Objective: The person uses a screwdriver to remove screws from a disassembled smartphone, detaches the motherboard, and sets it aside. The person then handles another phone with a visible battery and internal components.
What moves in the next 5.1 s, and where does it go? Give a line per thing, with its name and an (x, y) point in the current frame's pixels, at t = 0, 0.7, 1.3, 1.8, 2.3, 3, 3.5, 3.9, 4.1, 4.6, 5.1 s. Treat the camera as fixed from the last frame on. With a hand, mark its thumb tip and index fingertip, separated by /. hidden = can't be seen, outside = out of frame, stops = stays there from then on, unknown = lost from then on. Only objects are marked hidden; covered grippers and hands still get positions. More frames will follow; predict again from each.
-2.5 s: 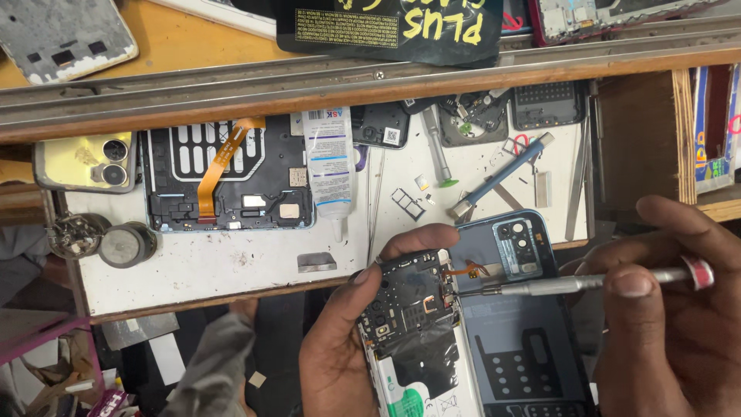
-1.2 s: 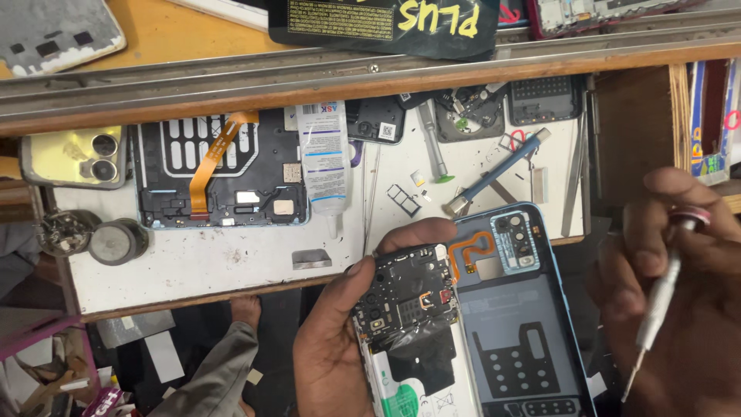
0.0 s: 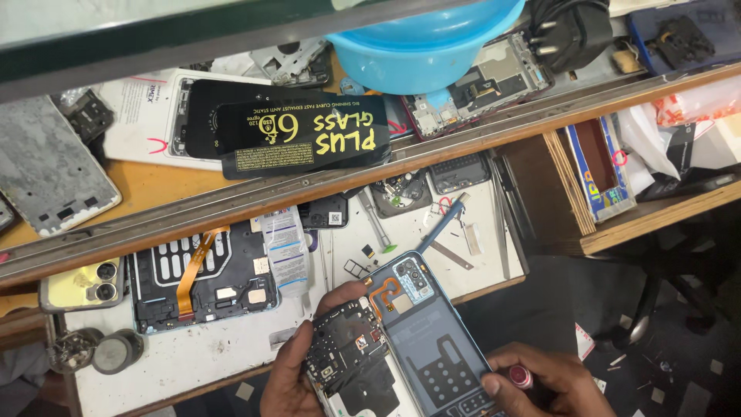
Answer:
opened smartphone with exposed battery: (364, 382) (371, 373) (354, 376) (359, 382) (390, 384) (432, 407) outside outside (443, 416) (452, 409) (444, 409)
blue phone back cover: (431, 342) (443, 317) (456, 231) (442, 225) stops
silver screwdriver with red cap: (520, 378) (540, 357) (528, 271) (513, 252) (556, 266) (544, 407) (553, 409) (597, 383) (537, 403) (524, 343) (601, 329)
left hand: (299, 316)/(354, 289) (309, 316)/(363, 284) (289, 320)/(350, 280) (291, 323)/(355, 283) (322, 316)/(388, 276) (372, 317)/(451, 285) (387, 321)/(469, 292) (390, 322)/(472, 293) (389, 318)/(469, 289) (397, 312)/(463, 284) (394, 313)/(463, 289)
right hand: (491, 381)/(488, 375) (506, 351)/(503, 340) (501, 271)/(497, 272) (493, 253)/(497, 246) (528, 263)/(523, 259) outside/(497, 371) (478, 407)/(510, 359) (519, 384)/(545, 330) outside/(490, 371) (481, 345)/(481, 315) (611, 296)/(615, 274)

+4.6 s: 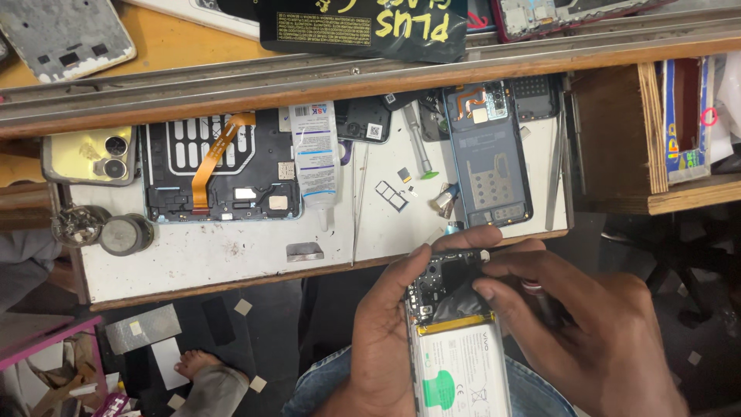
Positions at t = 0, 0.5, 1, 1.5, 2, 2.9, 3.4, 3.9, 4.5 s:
opened smartphone with exposed battery: (457, 350) (450, 348) (450, 347) (437, 349) (436, 342) (444, 328) (447, 327) (465, 316) (474, 294)
silver screwdriver with red cap: (540, 301) (630, 298) (584, 328) (551, 342) (535, 313) (554, 293) (585, 290) (614, 207) (597, 199)
left hand: (416, 249)/(490, 233) (414, 249)/(491, 237) (414, 252)/(486, 239) (407, 255)/(468, 244) (407, 247)/(463, 237) (412, 231)/(473, 224) (415, 228)/(474, 222) (437, 220)/(484, 188) (445, 196)/(493, 178)
right hand: (494, 296)/(500, 268) (652, 267)/(661, 246) (550, 313)/(588, 293) (530, 322)/(577, 298) (528, 328)/(551, 292) (543, 278)/(597, 245) (570, 284)/(625, 262) (609, 193)/(656, 188) (591, 187)/(641, 180)

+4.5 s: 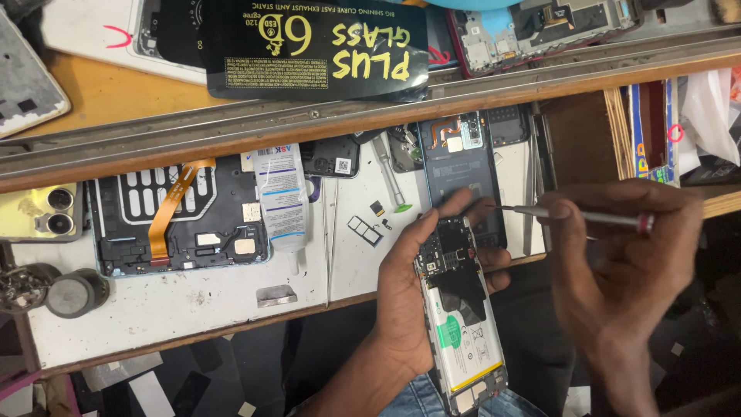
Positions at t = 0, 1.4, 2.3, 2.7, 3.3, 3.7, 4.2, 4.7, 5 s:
opened smartphone with exposed battery: (459, 313) (466, 347) (455, 348) (460, 344) stops
silver screwdriver with red cap: (573, 214) (566, 349) (540, 326) (542, 322) (548, 324) (569, 308) (565, 311) stops
left hand: (423, 216)/(472, 192) (438, 244)/(503, 227) (423, 253)/(478, 235) (428, 240)/(487, 230) (434, 238)/(491, 231) (431, 233)/(494, 228) stops
right hand: (566, 202)/(614, 195) (582, 326)/(557, 315) (513, 330)/(566, 291) (526, 315)/(584, 275) (528, 318)/(588, 282) (558, 289)/(620, 261) (557, 293)/(614, 262) stops

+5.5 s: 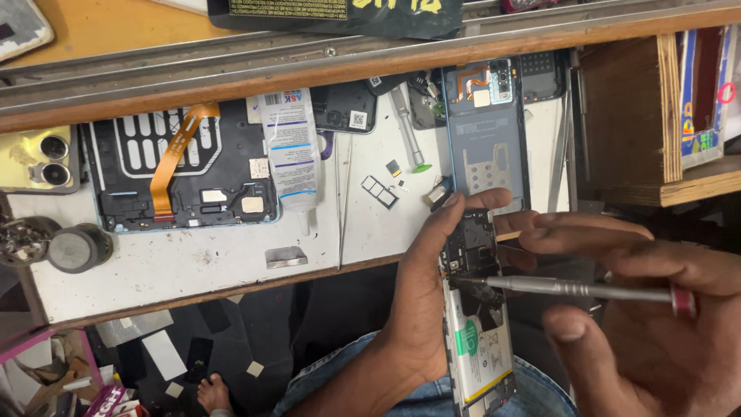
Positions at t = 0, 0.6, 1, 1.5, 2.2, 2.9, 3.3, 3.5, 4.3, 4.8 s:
opened smartphone with exposed battery: (476, 313) (475, 311) (469, 311) (477, 294) (475, 311) (478, 320) (475, 322) (479, 326) (483, 332) (487, 341)
silver screwdriver with red cap: (577, 288) (589, 289) (642, 217) (588, 193) (621, 292) (597, 301) (586, 286) (597, 290) (581, 334) (597, 324)
left hand: (448, 201)/(509, 201) (445, 201)/(510, 200) (432, 207)/(487, 176) (443, 186)/(503, 172) (442, 200)/(528, 192) (430, 206)/(524, 205) (434, 206)/(526, 212) (438, 214)/(526, 216) (437, 213)/(534, 214) (445, 217)/(538, 225)
right hand: (563, 285)/(614, 250) (582, 269)/(643, 241) (631, 202)/(658, 190) (586, 183)/(633, 175) (624, 265)/(669, 257) (565, 282)/(580, 268) (561, 294)/(622, 258) (555, 305)/(569, 260) (576, 323)/(564, 319) (583, 314)/(590, 320)

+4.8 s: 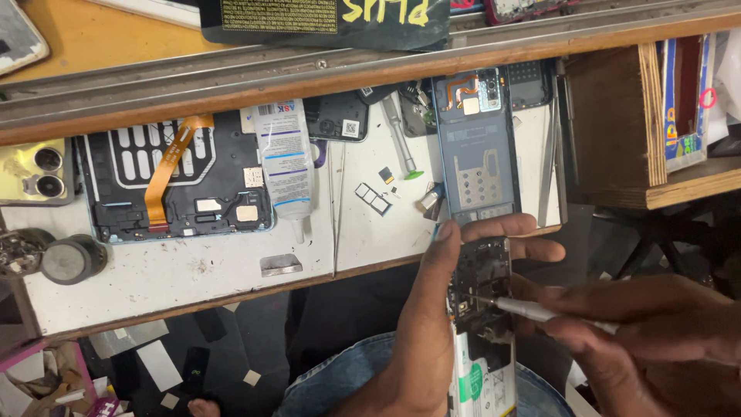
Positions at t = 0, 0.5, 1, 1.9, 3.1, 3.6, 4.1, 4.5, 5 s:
opened smartphone with exposed battery: (483, 344) (481, 343) (479, 342) (468, 317) (467, 314) (471, 320) (472, 320) (470, 320) (464, 313)
silver screwdriver with red cap: (591, 326) (604, 314) (600, 291) (576, 264) (574, 261) (592, 272) (588, 268) (593, 271) (619, 219)
left hand: (439, 222)/(531, 228) (441, 222)/(528, 228) (439, 222)/(521, 228) (431, 201)/(513, 211) (429, 197)/(507, 207) (442, 205)/(514, 214) (438, 203)/(514, 215) (434, 201)/(512, 214) (416, 202)/(478, 177)
right hand: (577, 316)/(584, 321) (558, 295)/(575, 293) (567, 299)/(586, 285) (563, 276)/(617, 239) (570, 251)/(627, 217) (575, 255)/(608, 241) (577, 267)/(631, 235) (583, 258)/(641, 224) (611, 208)/(652, 191)

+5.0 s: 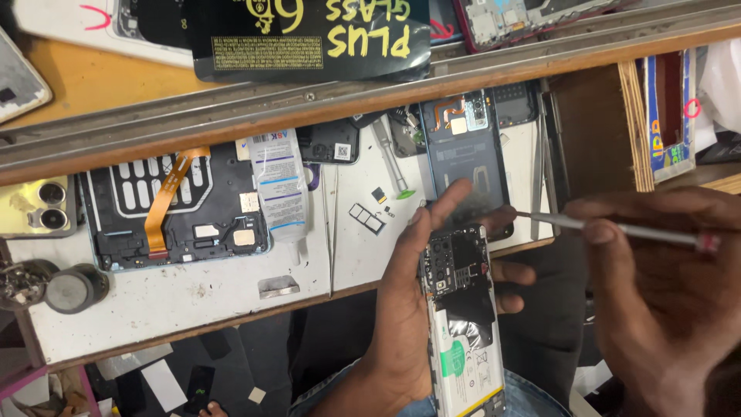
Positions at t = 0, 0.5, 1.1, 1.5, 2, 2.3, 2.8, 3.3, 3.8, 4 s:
opened smartphone with exposed battery: (464, 327) (463, 313) (466, 325) (469, 323) (464, 355) (462, 368) (468, 376) (465, 379) (468, 378) (462, 377)
silver screwdriver with red cap: (614, 228) (582, 218) (577, 271) (579, 281) (565, 310) (558, 322) (572, 347) (580, 337) (597, 335) (588, 344)
left hand: (412, 217)/(473, 189) (415, 206)/(488, 191) (421, 215)/(509, 201) (419, 216)/(510, 201) (420, 246)/(504, 244) (429, 263)/(501, 259) (435, 268)/(515, 268) (425, 266)/(509, 271) (436, 261)/(521, 282) (434, 263)/(503, 290)
right hand: (605, 218)/(644, 200) (579, 215)/(625, 199) (588, 257)/(645, 236) (576, 267)/(632, 248) (554, 304)/(585, 291) (550, 322)/(582, 299) (562, 342)/(577, 360) (567, 338)/(573, 346) (585, 317)/(580, 299) (536, 345)/(524, 324)

